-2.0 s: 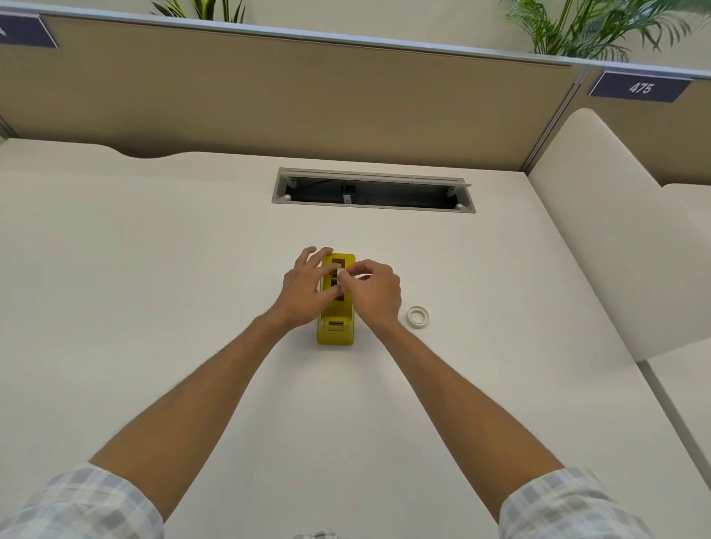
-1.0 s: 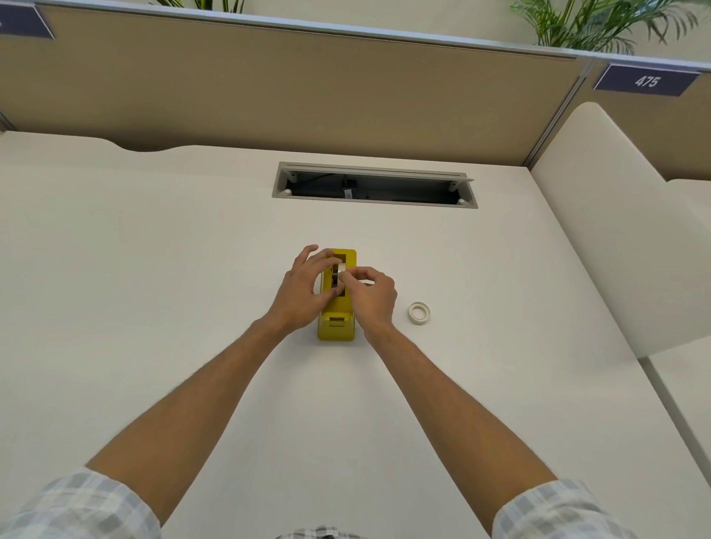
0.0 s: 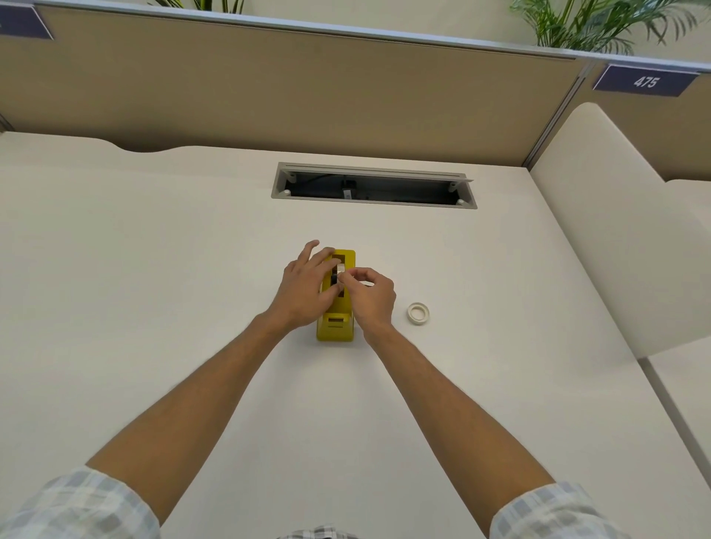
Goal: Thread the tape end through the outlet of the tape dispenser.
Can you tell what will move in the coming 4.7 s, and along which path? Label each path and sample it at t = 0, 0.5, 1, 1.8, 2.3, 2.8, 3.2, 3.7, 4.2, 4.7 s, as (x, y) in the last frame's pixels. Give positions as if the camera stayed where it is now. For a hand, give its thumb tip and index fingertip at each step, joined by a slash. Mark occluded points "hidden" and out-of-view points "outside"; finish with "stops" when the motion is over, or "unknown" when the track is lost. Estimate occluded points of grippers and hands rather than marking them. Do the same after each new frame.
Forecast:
left hand: (342, 278)/(340, 258) (339, 293)/(341, 266) (333, 295)/(336, 264) (343, 280)/(342, 264) stops

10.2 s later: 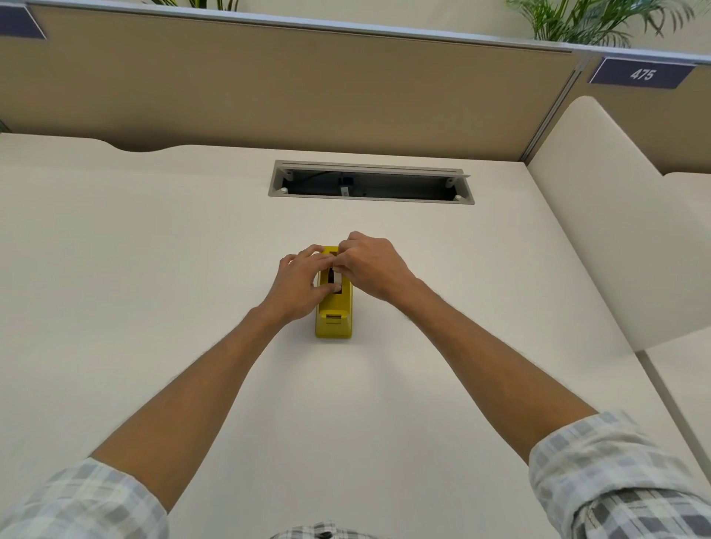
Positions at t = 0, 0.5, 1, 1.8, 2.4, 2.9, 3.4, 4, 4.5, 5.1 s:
right hand: (331, 263)/(330, 257) (333, 263)/(335, 256) (333, 263)/(335, 259) (332, 264)/(333, 259) (340, 260)/(340, 264) (339, 257)/(338, 258) (340, 262)/(343, 264) (344, 264)/(345, 265) (346, 261)/(346, 263) (346, 257)/(348, 257)

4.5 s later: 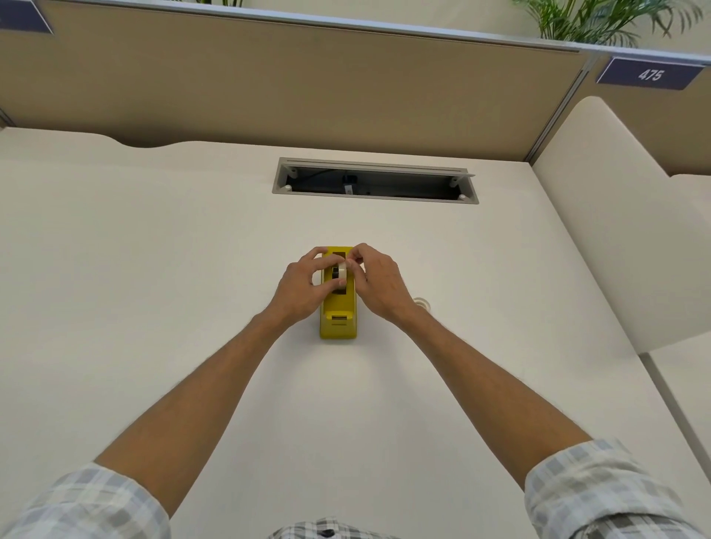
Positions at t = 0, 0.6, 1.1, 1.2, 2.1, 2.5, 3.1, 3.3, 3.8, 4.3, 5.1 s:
left hand: (345, 277)/(345, 259) (348, 280)/(342, 255) (345, 284)/(341, 258) (344, 286)/(341, 259) (345, 283)/(343, 261) (347, 280)/(343, 268) (337, 289)/(339, 254) (328, 291)/(337, 253) stops
right hand: (350, 259)/(350, 261) (351, 255)/(352, 255) (350, 254)/(350, 253) (350, 251)/(351, 249) (351, 247)/(351, 243) (351, 247)/(352, 241) (346, 260)/(349, 262) (347, 273)/(349, 275) (344, 299)/(346, 303) (349, 318)/(348, 322) (346, 338)/(348, 342)

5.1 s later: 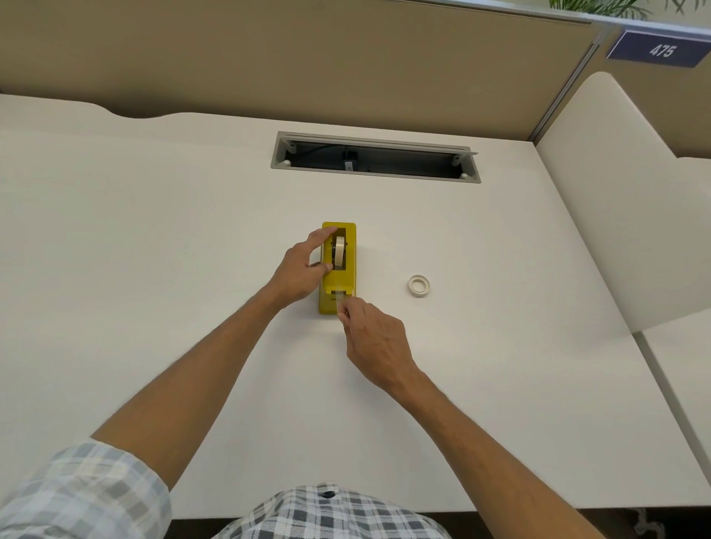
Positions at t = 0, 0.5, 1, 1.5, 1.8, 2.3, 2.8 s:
left hand: (328, 263)/(334, 225) (331, 266)/(335, 233) (329, 283)/(328, 287) (333, 303)/(331, 285) (334, 301)/(331, 284) (336, 304)/(331, 283) (338, 306)/(331, 283)
right hand: (346, 313)/(348, 316) (343, 318)/(345, 320) (340, 314)/(344, 315) (340, 313)/(344, 309) (338, 312)/(343, 309) (338, 316)/(343, 318) (344, 306)/(354, 289)

